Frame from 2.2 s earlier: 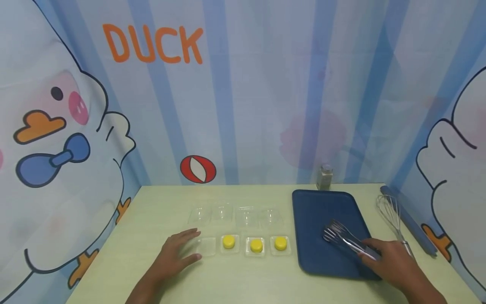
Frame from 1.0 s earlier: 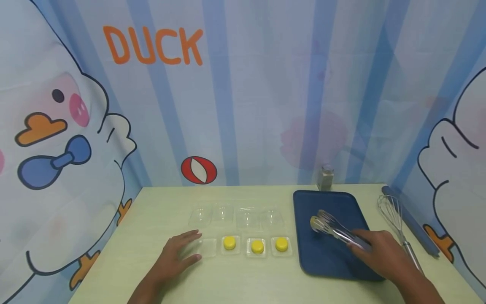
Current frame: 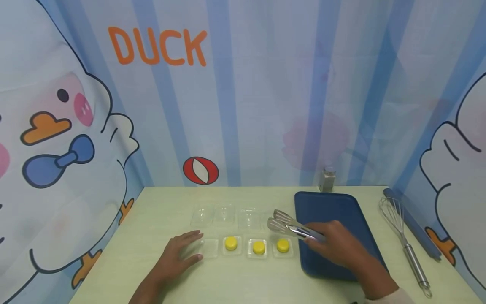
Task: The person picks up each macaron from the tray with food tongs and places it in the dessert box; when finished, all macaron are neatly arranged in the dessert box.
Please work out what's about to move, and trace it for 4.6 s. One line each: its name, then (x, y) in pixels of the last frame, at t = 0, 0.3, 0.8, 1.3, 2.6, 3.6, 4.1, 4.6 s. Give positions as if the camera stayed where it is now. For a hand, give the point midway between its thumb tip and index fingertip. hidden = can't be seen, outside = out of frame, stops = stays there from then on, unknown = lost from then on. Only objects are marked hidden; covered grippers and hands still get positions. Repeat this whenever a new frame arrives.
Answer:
metal food tongs: (302, 232) (290, 230) (262, 235) (242, 237) (227, 243) (233, 241) (259, 234) (293, 232)
right hand: (298, 229) (287, 227) (265, 231) (246, 233) (233, 241) (237, 238) (260, 234) (291, 230)

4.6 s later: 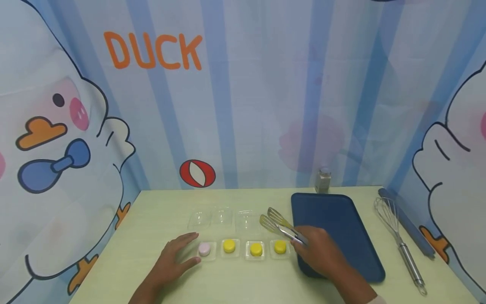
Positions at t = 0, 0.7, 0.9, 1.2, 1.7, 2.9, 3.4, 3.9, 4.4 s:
metal food tongs: (289, 233) (336, 232) (350, 230) (367, 230) (382, 236) (382, 242) (383, 244) (386, 250) (386, 250)
left hand: (204, 238) (203, 237) (202, 237) (202, 237) (202, 236) (202, 236) (202, 229) (220, 218) (239, 212)
right hand: (288, 231) (329, 229) (342, 227) (358, 228) (373, 234) (373, 242) (365, 226) (322, 212) (291, 209)

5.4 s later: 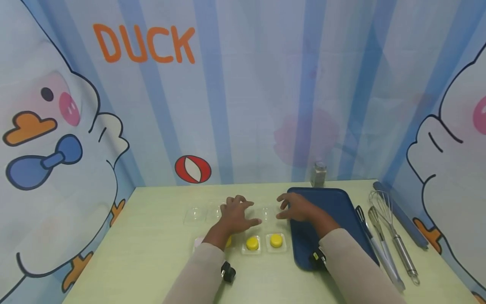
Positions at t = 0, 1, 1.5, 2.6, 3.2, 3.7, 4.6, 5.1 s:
clear plastic dome lid: (267, 215) (266, 212) (270, 211) (274, 210) (275, 214) (275, 220) (276, 236) (276, 238)
left hand: (256, 207) (257, 206) (262, 203) (263, 205) (263, 209) (264, 215) (267, 230) (268, 232)
right hand: (274, 204) (271, 203) (272, 198) (278, 202) (279, 208) (278, 213) (277, 227) (279, 229)

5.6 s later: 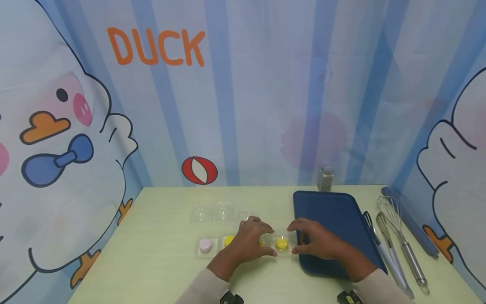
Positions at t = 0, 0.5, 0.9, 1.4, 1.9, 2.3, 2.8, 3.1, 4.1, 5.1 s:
clear plastic dome lid: (245, 215) (245, 215) (245, 215) (245, 215) (245, 215) (245, 215) (245, 215) (247, 218) (253, 215) (256, 218)
left hand: (273, 236) (274, 236) (273, 237) (265, 229) (245, 214) (241, 212) (242, 212) (242, 212) (243, 203) (246, 213)
right hand: (285, 233) (284, 233) (285, 235) (283, 230) (273, 217) (265, 213) (257, 212) (255, 213) (261, 208) (263, 210)

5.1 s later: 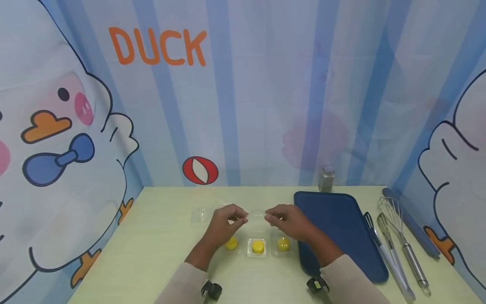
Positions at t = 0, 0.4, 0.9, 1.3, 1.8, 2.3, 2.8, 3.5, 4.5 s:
clear plastic dome lid: (257, 219) (257, 222) (258, 230) (257, 239) (257, 243) stops
left hand: (247, 213) (247, 219) (249, 224) (249, 232) (249, 236) (249, 238) (248, 241) (227, 214) (222, 206)
right hand: (263, 211) (262, 216) (263, 224) (263, 232) (263, 236) (262, 237) (263, 239) (254, 220) (234, 209)

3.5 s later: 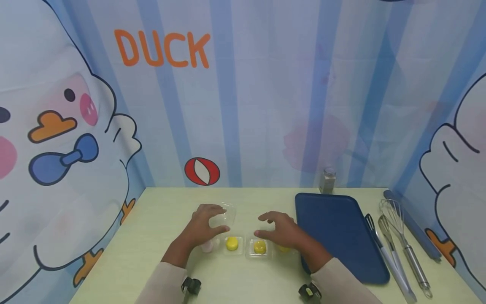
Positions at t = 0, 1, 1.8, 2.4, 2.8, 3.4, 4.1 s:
left hand: (228, 214) (223, 207) (220, 207) (223, 205) (225, 205) stops
right hand: (255, 221) (235, 210) (234, 210) (235, 207) (239, 205) stops

